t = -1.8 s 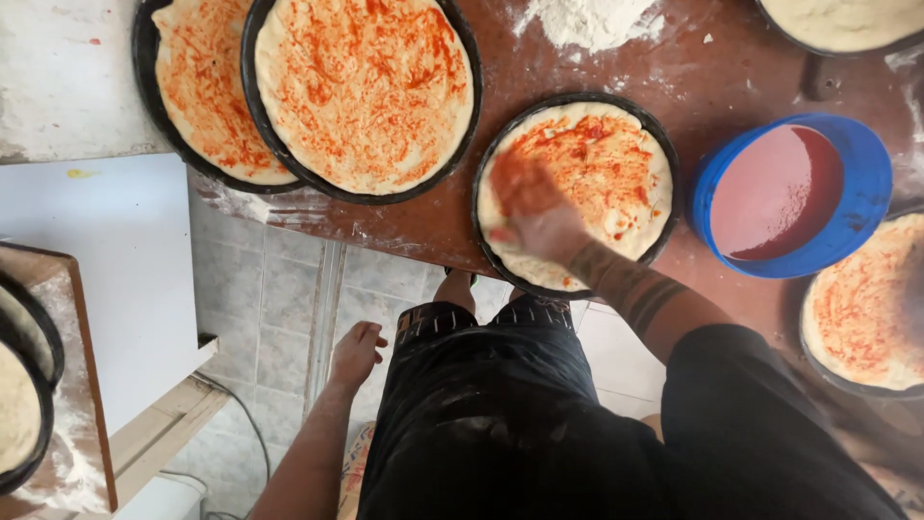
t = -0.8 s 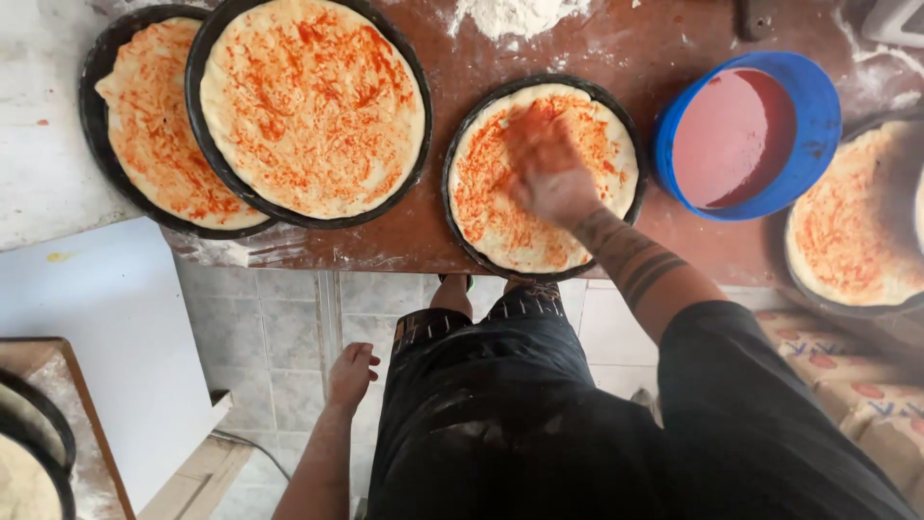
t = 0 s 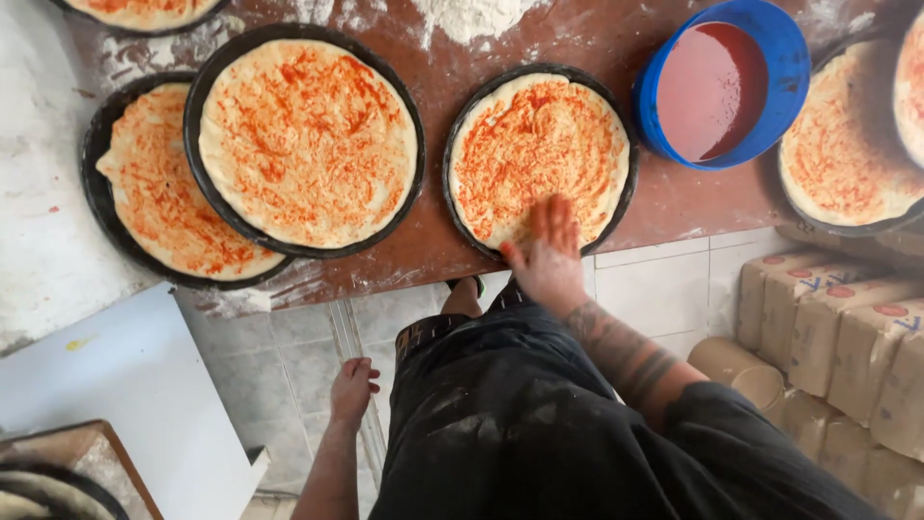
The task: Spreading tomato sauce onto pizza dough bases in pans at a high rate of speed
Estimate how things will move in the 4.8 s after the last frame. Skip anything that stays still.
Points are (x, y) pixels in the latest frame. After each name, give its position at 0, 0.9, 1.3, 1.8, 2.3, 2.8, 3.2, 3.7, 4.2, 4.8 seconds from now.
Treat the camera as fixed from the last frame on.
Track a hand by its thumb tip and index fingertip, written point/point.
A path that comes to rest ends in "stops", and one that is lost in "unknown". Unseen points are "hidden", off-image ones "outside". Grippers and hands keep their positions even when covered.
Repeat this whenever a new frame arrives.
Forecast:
black pizza pan with dough: (540, 162) (540, 162) (540, 162) (540, 162) (540, 162) (540, 162) (544, 174) (442, 108) (186, 60) (177, 62)
left hand: (366, 361)/(369, 362) (357, 361)/(363, 363) (369, 366)/(373, 367) (378, 355)/(382, 356) (415, 357)/(417, 357) (450, 331)/(451, 329) (495, 246)/(486, 258) (362, 211)/(364, 199) (241, 154)/(232, 159) (210, 172)/(243, 186)
right hand: (504, 243)/(541, 196) (495, 124)/(544, 91) (492, 198)/(495, 138) (555, 294)/(525, 237) (535, 277)/(502, 227) (608, 262)/(585, 209) (670, 171)/(641, 147) (755, 131)/(696, 123) (696, 145)/(653, 145) (662, 133)/(625, 143)

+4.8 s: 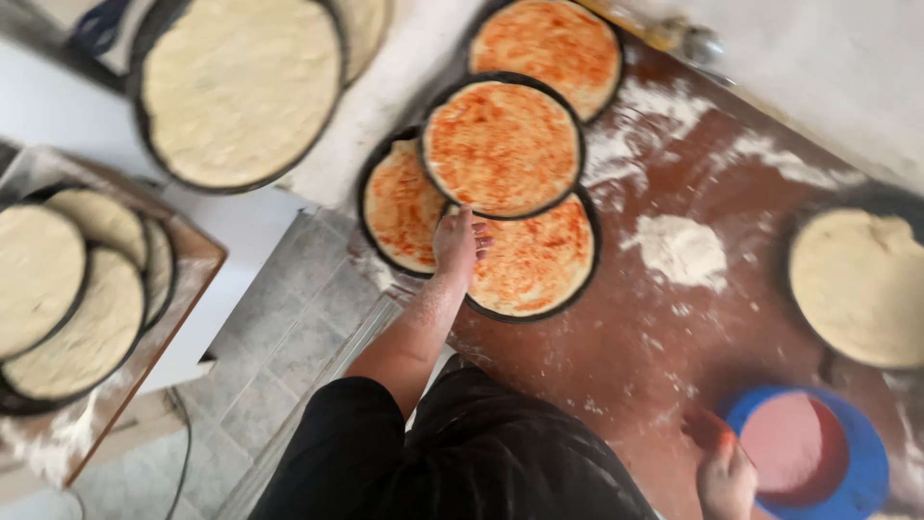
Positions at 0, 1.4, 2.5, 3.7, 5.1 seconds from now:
black pizza pan with dough: (502, 146) hidden (503, 170) stops
black pizza pan with dough: (238, 87) (485, 196) (618, 384) stops
left hand: (462, 202)/(465, 222) (408, 273)/(414, 253) (545, 368)/(531, 382) (404, 359)/(402, 368) (393, 420)/(389, 425)
right hand: (734, 432)/(700, 414) (807, 450)/(776, 426) (816, 454)/(818, 463) (623, 411)/(634, 400) (607, 395)/(632, 351)

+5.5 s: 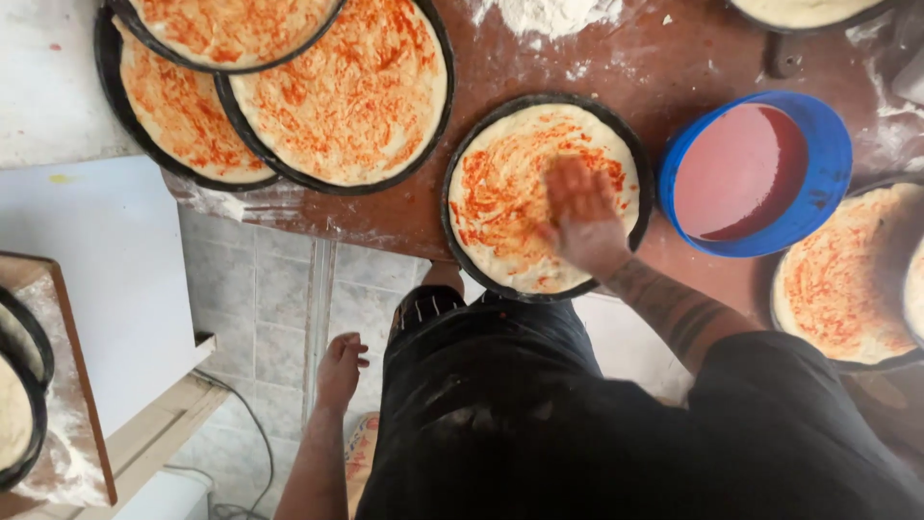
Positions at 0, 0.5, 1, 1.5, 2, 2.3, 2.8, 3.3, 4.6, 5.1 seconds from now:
left hand: (356, 338)/(359, 338) (326, 319)/(330, 319) (260, 312)/(269, 316) (271, 291)/(277, 300) (269, 295)/(275, 300) (276, 289)/(279, 295) (278, 295)/(281, 300) (301, 318)/(306, 321) (459, 267)/(454, 267) (463, 236)/(449, 245)
right hand: (524, 233)/(539, 179) (523, 181)/(554, 135) (557, 183)/(607, 162) (545, 200)/(602, 189) (537, 255)/(518, 260) (578, 246)/(611, 231) (499, 228)/(540, 194) (484, 318)/(481, 255) (590, 304)/(588, 259) (723, 295)/(696, 240)

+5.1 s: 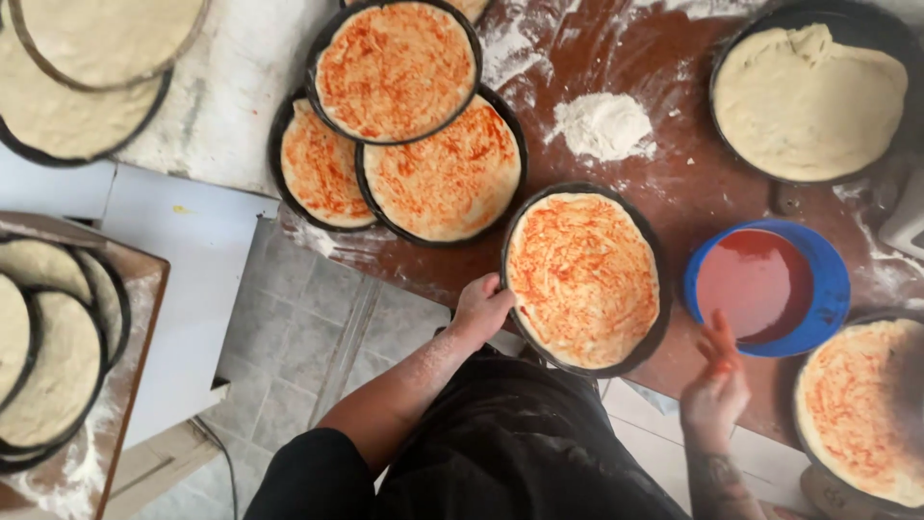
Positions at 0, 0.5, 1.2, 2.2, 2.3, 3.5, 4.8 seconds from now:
black pizza pan with dough: (585, 280) (513, 52) outside (490, 35) stops
silver pizza pan with dough: (108, 22) (108, 22) (108, 22) outside outside (584, 269) (584, 269)
left hand: (512, 294)/(499, 299) (455, 109)/(457, 109) (452, 53)/(460, 69) (247, 71)/(254, 62) (286, 100)/(294, 98) (481, 311)/(477, 320) (380, 330)/(382, 336)
right hand: (731, 365)/(709, 326) (662, 359)/(664, 319) (640, 349)/(632, 319) (664, 299)/(647, 273) (670, 297)/(657, 270) (781, 279)/(775, 287) (549, 302)/(560, 273)

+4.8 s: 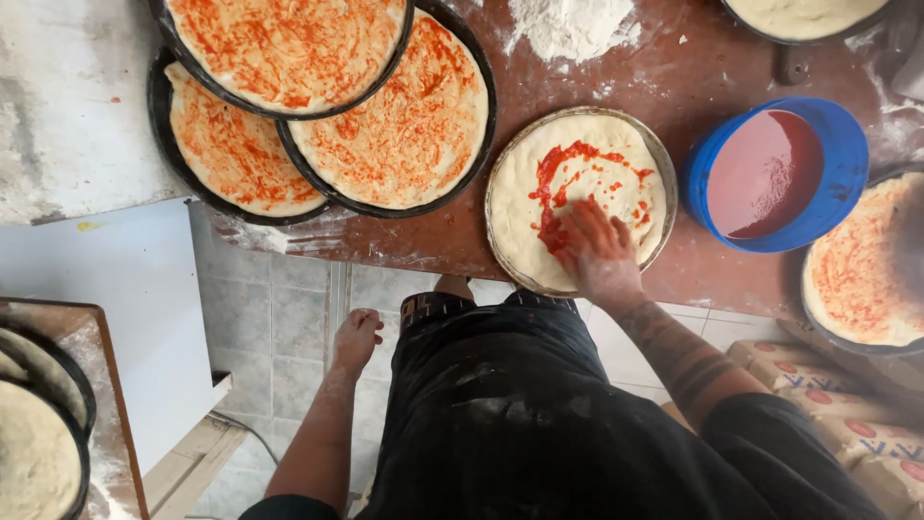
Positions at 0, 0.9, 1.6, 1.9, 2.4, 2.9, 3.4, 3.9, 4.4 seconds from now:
left hand: (376, 317)/(379, 321) (377, 326)/(380, 323) (421, 288)/(421, 288) (487, 221)/(478, 219) (504, 231)/(497, 242) (500, 234)/(496, 244) (498, 236)/(497, 239) stops
right hand: (554, 254)/(560, 221) (493, 285)/(492, 225) (562, 261)/(568, 204) (508, 279)/(504, 215) (546, 233)/(581, 182) (535, 214)/(571, 163) (553, 186)/(592, 138) (591, 201)/(642, 166) (534, 177)/(583, 144)

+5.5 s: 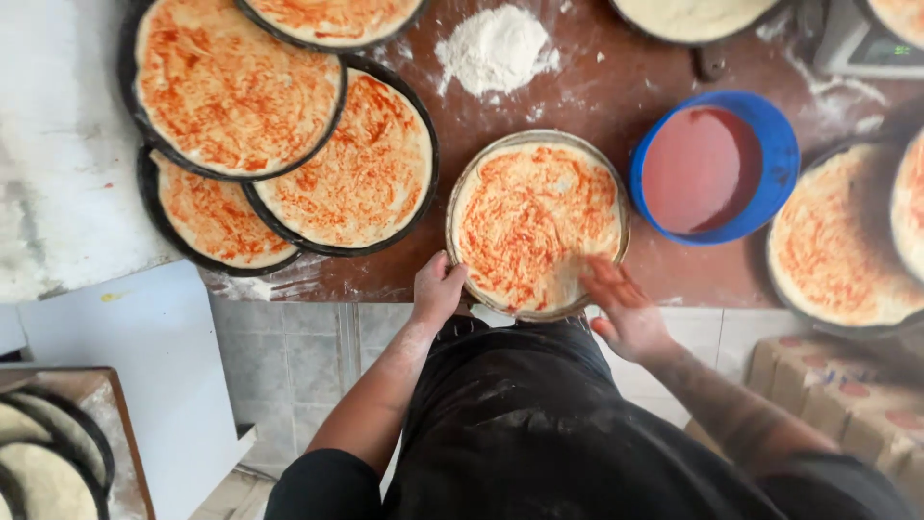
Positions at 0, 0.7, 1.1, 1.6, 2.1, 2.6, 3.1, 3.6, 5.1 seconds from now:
silver pizza pan with dough: (537, 225) outside outside outside stops
black pizza pan with dough: hidden outside outside outside outside (119, 150) (529, 208) (538, 202) (538, 202)
left hand: (471, 265)/(463, 266) (450, 90)/(438, 81) (507, 24)/(493, 23) (466, 92)/(459, 74) outside/(0, 255) (181, 298)/(190, 282) (483, 271)/(481, 271) (467, 281)/(463, 295) (354, 354)/(359, 359)
right hand: (589, 327)/(578, 273) (784, 281)/(708, 231) (816, 256)/(730, 210) (755, 218)/(697, 176) (638, 130)/(605, 102) (730, 160)/(712, 135) (714, 155)/(728, 144) (707, 157)/(713, 160) (468, 272)/(462, 222)

